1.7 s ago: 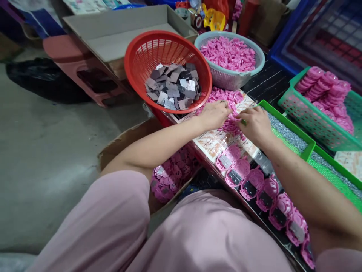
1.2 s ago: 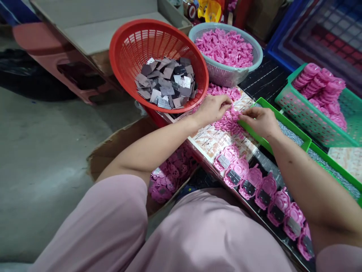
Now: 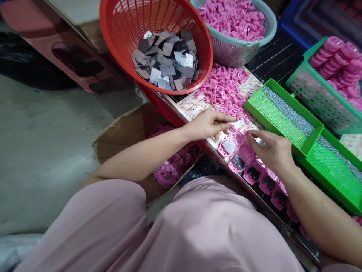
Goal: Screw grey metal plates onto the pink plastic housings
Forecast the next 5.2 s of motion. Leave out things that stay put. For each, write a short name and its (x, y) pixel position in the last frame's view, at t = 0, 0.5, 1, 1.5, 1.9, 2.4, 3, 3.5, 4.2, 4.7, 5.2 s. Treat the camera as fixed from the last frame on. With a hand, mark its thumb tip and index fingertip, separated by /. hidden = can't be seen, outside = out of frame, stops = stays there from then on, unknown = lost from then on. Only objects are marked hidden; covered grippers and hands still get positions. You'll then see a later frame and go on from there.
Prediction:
small pink plastic clip: hidden hidden hidden (252, 143) (268, 148) (258, 152) (248, 146) (247, 146) (250, 146) (250, 146) hidden
small pink plastic clip: hidden hidden hidden hidden hidden hidden hidden hidden hidden (258, 118) (272, 158)
left hand: (232, 127)/(237, 124) (230, 147)/(235, 148) (232, 145)/(236, 145) (251, 141)/(251, 136) (264, 148)/(262, 144) (255, 151)/(253, 157) (239, 170)/(242, 161) (236, 128)/(238, 128) (231, 100)/(234, 97) (256, 119)/(254, 115) (261, 168)/(267, 161)
right hand: (249, 136)/(247, 132) (240, 137)/(240, 138) (241, 137)/(241, 137) (254, 150)/(254, 143) (264, 155)/(266, 149) (262, 161)/(262, 156) (250, 151)/(250, 150) (249, 152)/(251, 151) (273, 154)/(273, 150) (277, 151)/(280, 142) (274, 162)/(271, 158)

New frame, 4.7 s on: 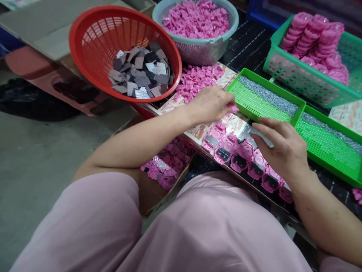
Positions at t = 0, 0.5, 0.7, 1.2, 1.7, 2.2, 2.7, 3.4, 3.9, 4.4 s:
small pink plastic clip: (234, 109) (253, 144) (247, 143) (244, 145) (245, 144) hidden hidden hidden hidden hidden
small pink plastic clip: hidden hidden hidden hidden hidden hidden (240, 107) (293, 153) (271, 142) (269, 147)
left hand: (232, 110)/(232, 106) (244, 156)/(250, 149) (241, 170)/(245, 163) (237, 160)/(240, 154) (210, 117)/(209, 116) (188, 102)/(193, 93) (193, 100)/(195, 94) (250, 146)/(258, 145) (251, 154)/(260, 155) (263, 173)/(261, 172)
right hand: (254, 137)/(254, 128) (257, 149)/(254, 145) (253, 149)/(250, 146) (246, 150)/(250, 149) (239, 122)/(239, 119) (208, 98)/(207, 104) (242, 109)/(241, 100) (295, 155)/(292, 149) (275, 143)/(269, 140) (274, 148)/(270, 145)

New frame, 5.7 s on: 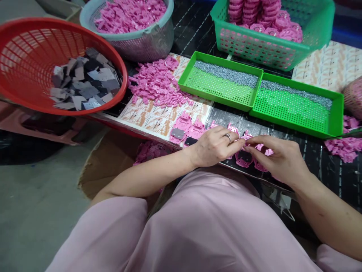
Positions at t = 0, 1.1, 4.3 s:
grey electric screwdriver: hidden outside (281, 79)
left hand: (237, 144)/(242, 140) (246, 158)/(251, 156) (202, 139)/(203, 127)
right hand: (248, 148)/(247, 142) (265, 165)/(258, 157) (253, 47)/(251, 9)

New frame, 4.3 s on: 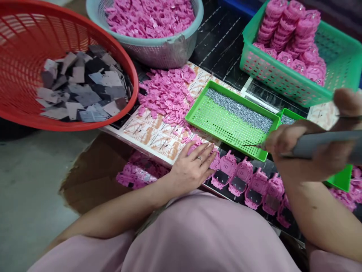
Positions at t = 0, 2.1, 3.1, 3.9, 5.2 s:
grey electric screwdriver: (320, 145) (321, 139) (293, 159) hidden (308, 163)
left hand: (214, 168)/(216, 155) (213, 166)/(217, 156) (216, 166)/(217, 154) (215, 165)/(217, 155) (234, 177)/(234, 163)
right hand: (327, 147)/(336, 104) (302, 134)/(304, 101) (299, 178)/(295, 133) unknown

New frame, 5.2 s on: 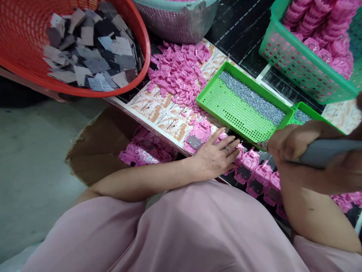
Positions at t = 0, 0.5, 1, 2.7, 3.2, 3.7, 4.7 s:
grey electric screwdriver: (322, 153) (317, 156) (325, 115) hidden (341, 177) outside outside
left hand: (237, 164)/(238, 151) (238, 163)/(239, 151) (237, 162)/(239, 150) (236, 161)/(238, 149) (235, 160)/(239, 149) (236, 162)/(239, 148) (248, 180)/(256, 160)
right hand: (343, 151)/(323, 131) (291, 157)/(314, 126) (308, 98)/(319, 72) unknown

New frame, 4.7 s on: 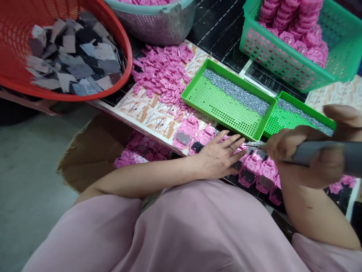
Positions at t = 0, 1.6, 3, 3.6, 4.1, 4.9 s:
grey electric screwdriver: (322, 153) hidden (268, 75) (236, 64) hidden hidden
left hand: (239, 172)/(245, 152) (239, 172)/(245, 153) (193, 137)/(194, 125) (193, 140)/(195, 127) (197, 140)/(199, 129) (197, 141)/(199, 128)

